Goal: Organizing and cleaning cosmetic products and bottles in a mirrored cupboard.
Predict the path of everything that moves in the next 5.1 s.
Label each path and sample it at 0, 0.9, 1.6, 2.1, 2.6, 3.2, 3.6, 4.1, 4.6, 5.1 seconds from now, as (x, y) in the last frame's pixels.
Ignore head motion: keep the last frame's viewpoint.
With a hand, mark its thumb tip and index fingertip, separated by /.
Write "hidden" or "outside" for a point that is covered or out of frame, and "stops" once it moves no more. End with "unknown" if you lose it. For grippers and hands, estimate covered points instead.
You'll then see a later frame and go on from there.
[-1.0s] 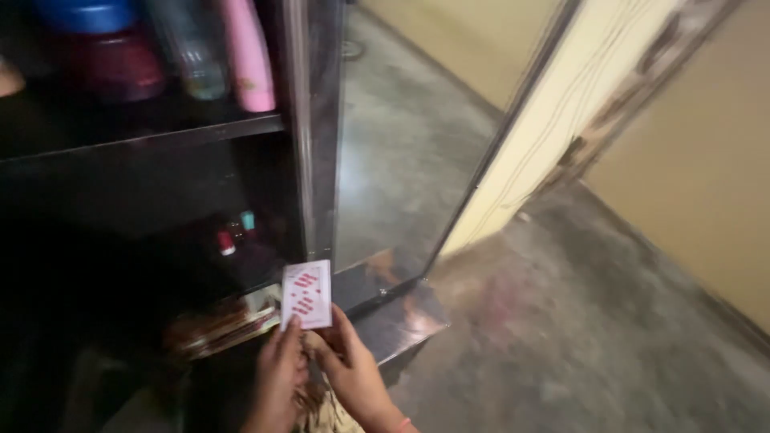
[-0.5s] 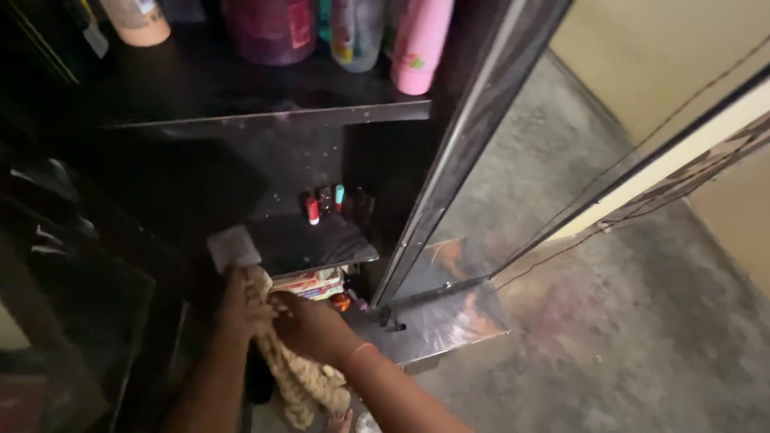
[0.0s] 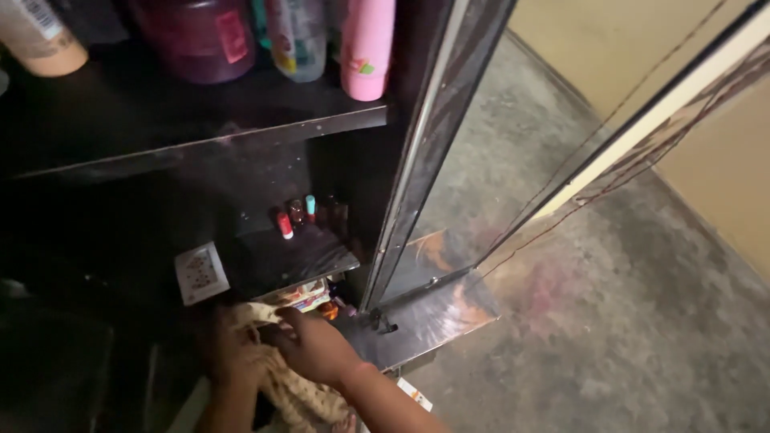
beige printed cloth: (289, 385) (400, 353) (403, 349) (456, 380) (585, 381) outside outside (530, 381) (568, 404) (608, 411)
small purple bottle with rose-gold cap: (346, 309) (346, 309) (348, 342) (418, 386) (457, 358) (516, 317) (468, 319) (506, 359) (460, 354) (488, 352)
left hand: (247, 322)/(255, 315) (380, 327)/(375, 314) (383, 326)/(380, 317) (464, 359)/(462, 349) (566, 343)/(566, 333) (600, 371)/(614, 373) (540, 351)/(548, 371) (553, 335)/(555, 351) (569, 365)/(563, 367) (627, 411)/(622, 400)
right hand: (282, 338)/(279, 311) (414, 357)/(411, 344) (411, 363)/(413, 353) (485, 365)/(474, 375) (576, 371)/(562, 366) (613, 399)/(628, 378) (578, 394)/(594, 376) (587, 404)/(593, 390) (553, 417)/(564, 410) (581, 412)/(584, 398)

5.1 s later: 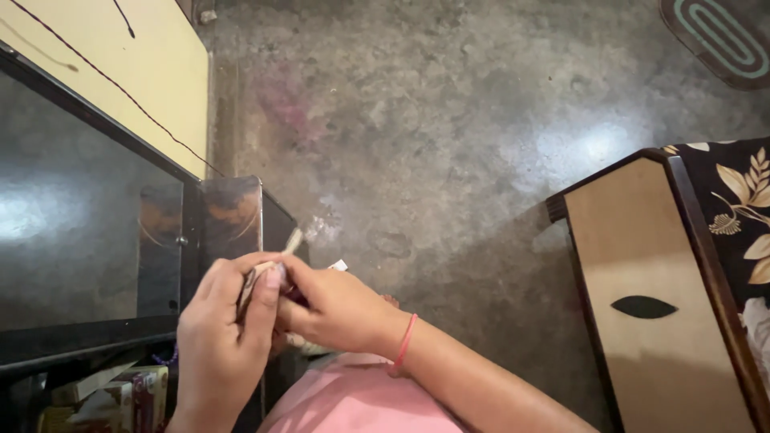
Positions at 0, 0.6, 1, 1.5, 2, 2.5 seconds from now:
beige printed cloth: (265, 289) (260, 308) (289, 319) (216, 232) (250, 266) (267, 294)
small purple bottle with rose-gold cap: (278, 276) (284, 242) (272, 231) (288, 267) (340, 206) (294, 263)
left hand: (266, 272)/(267, 257) (223, 260)/(243, 258) (239, 250)/(271, 240) (137, 165)/(187, 164) (209, 237)/(239, 228) (245, 288)/(269, 253)
right hand: (272, 303)/(277, 274) (278, 260)/(281, 269) (264, 249)/(250, 230) (256, 283)/(268, 281) (308, 200)/(301, 214) (270, 249)/(248, 202)

